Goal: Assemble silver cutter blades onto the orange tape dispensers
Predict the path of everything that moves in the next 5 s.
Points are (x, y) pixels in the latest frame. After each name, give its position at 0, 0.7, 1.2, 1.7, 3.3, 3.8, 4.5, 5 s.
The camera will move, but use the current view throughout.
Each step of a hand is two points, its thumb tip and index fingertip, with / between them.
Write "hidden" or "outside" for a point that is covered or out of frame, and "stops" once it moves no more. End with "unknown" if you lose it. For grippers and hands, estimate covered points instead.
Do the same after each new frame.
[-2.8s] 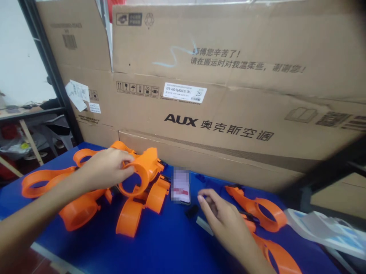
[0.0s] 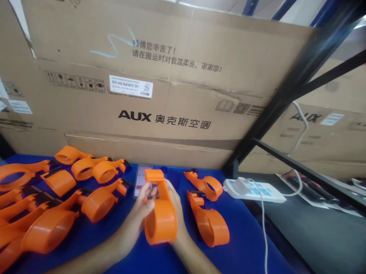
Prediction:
orange tape dispenser: (160, 211) (144, 228) (127, 233) hidden hidden (135, 226) (137, 225) (120, 227)
silver cutter blade: hidden hidden (161, 211) hidden (153, 187) (147, 187) (140, 186) (138, 189)
left hand: (152, 196)/(150, 179) (142, 197)/(147, 186) (130, 199)/(135, 201) unknown
right hand: (162, 181)/(156, 182) (154, 184)/(147, 183) (164, 206)/(165, 203) (162, 194)/(159, 197) (157, 182)/(160, 193) (156, 184)/(152, 188) (145, 195)/(144, 182) (159, 210)/(156, 207)

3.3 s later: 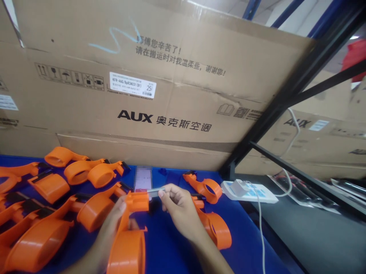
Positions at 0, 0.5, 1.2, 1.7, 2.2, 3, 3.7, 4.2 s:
orange tape dispenser: hidden (137, 234) (138, 232) (120, 235) (140, 241) (138, 241) (127, 242) (124, 244)
silver cutter blade: (156, 193) (149, 192) (141, 191) (138, 193) hidden hidden hidden hidden
small black plastic clip: (153, 205) (153, 205) (153, 209) (153, 211) (148, 201) (144, 201) (139, 202) (138, 205)
right hand: (160, 188)/(163, 199) (158, 189)/(154, 193) (147, 201)/(145, 186) (160, 215)/(157, 211) (154, 206)/(148, 197) (150, 203)/(145, 197) (151, 205)/(146, 189) (160, 186)/(162, 171)

